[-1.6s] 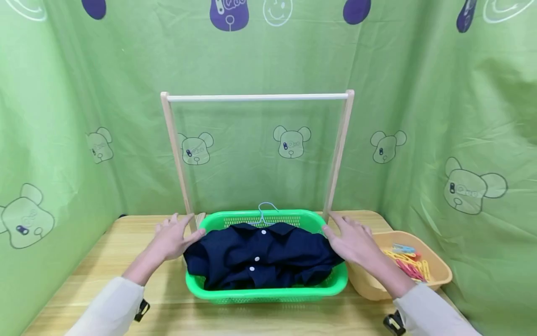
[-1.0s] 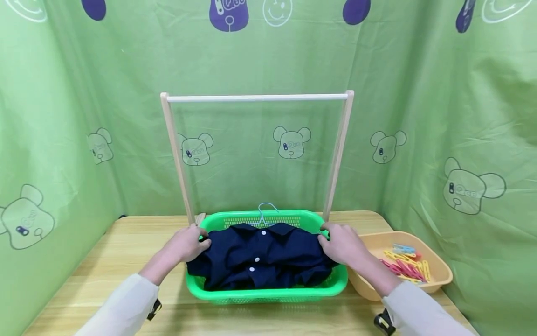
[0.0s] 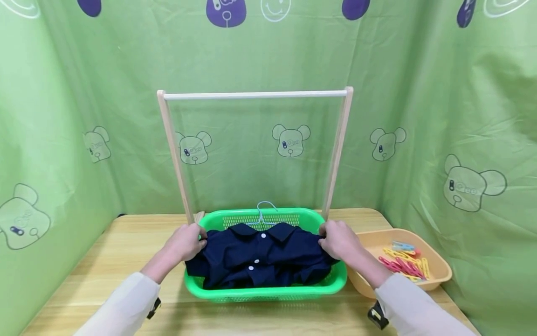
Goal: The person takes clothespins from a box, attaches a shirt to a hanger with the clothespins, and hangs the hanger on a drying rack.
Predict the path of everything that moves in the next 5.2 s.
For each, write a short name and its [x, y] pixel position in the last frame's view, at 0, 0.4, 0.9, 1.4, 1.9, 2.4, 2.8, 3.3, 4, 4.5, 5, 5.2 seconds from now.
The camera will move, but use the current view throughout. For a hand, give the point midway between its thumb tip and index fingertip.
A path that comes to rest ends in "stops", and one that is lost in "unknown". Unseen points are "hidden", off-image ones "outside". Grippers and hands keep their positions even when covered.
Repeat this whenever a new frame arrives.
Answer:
light blue wire hanger: [261, 217] [261, 216] [262, 210] [262, 199] [261, 191] stops
left hand: [221, 240] [221, 239] [215, 234] [216, 232] [214, 228] [216, 225] [213, 228] [213, 227] [211, 228] [210, 228] [208, 226] [210, 223]
right hand: [331, 237] [333, 238] [334, 232] [336, 226] [337, 220] [338, 218] stops

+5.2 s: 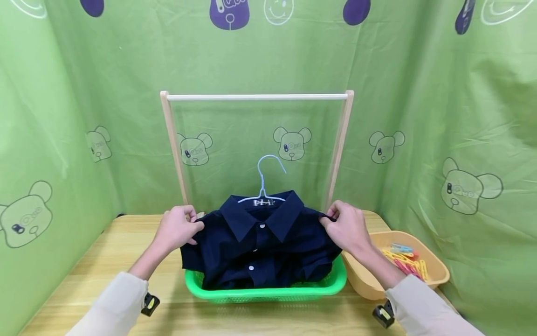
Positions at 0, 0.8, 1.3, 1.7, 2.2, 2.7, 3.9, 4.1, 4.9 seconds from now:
right hand: [337, 217] [337, 217] [336, 217] [336, 217] [336, 217] [336, 216] [350, 208] [358, 211] [376, 241]

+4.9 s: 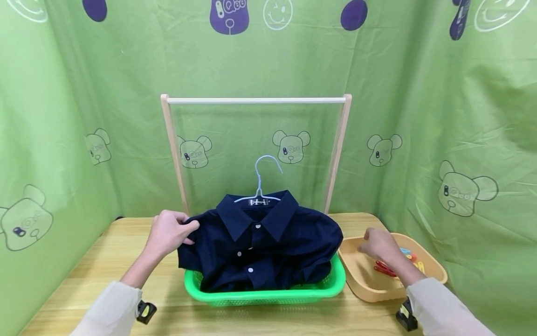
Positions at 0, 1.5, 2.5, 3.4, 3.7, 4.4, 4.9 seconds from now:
red clothespin: hidden hidden hidden hidden hidden [353, 216] [343, 204]
right hand: [375, 243] [391, 259] [389, 259] [382, 247] [378, 242] [362, 217] [351, 206]

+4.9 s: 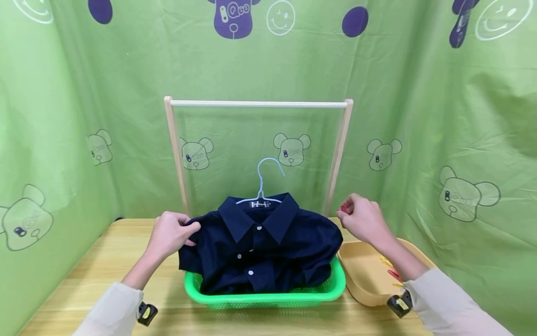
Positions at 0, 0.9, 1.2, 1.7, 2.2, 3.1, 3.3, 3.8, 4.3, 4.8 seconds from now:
red clothespin: [344, 208] [309, 211] [294, 211] [276, 209] [257, 208] [227, 209] [226, 208] [222, 210] stops
right hand: [352, 210] [319, 205] [306, 205] [288, 202] [269, 205] [243, 207] [242, 207] [238, 210] [235, 212] [235, 213]

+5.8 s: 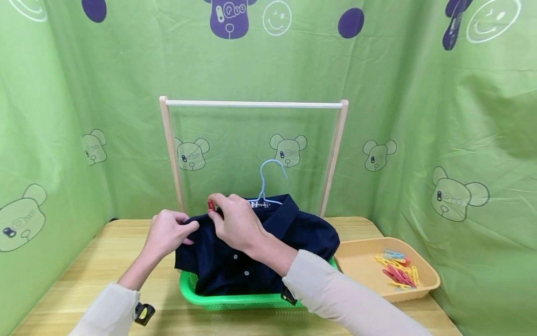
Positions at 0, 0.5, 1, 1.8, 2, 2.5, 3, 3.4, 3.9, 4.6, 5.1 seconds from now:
right hand: [224, 208] [224, 208] [234, 204] [264, 199] [274, 198] [304, 193] [339, 196] [355, 203] [365, 213] [386, 241] [394, 253]

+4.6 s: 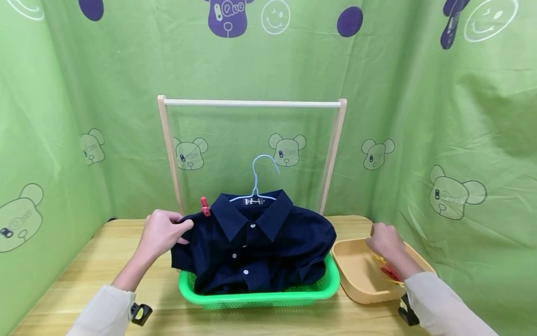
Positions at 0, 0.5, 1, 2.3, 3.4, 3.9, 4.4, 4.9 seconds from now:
right hand: [385, 239] [392, 251] [398, 258] [395, 265] unknown

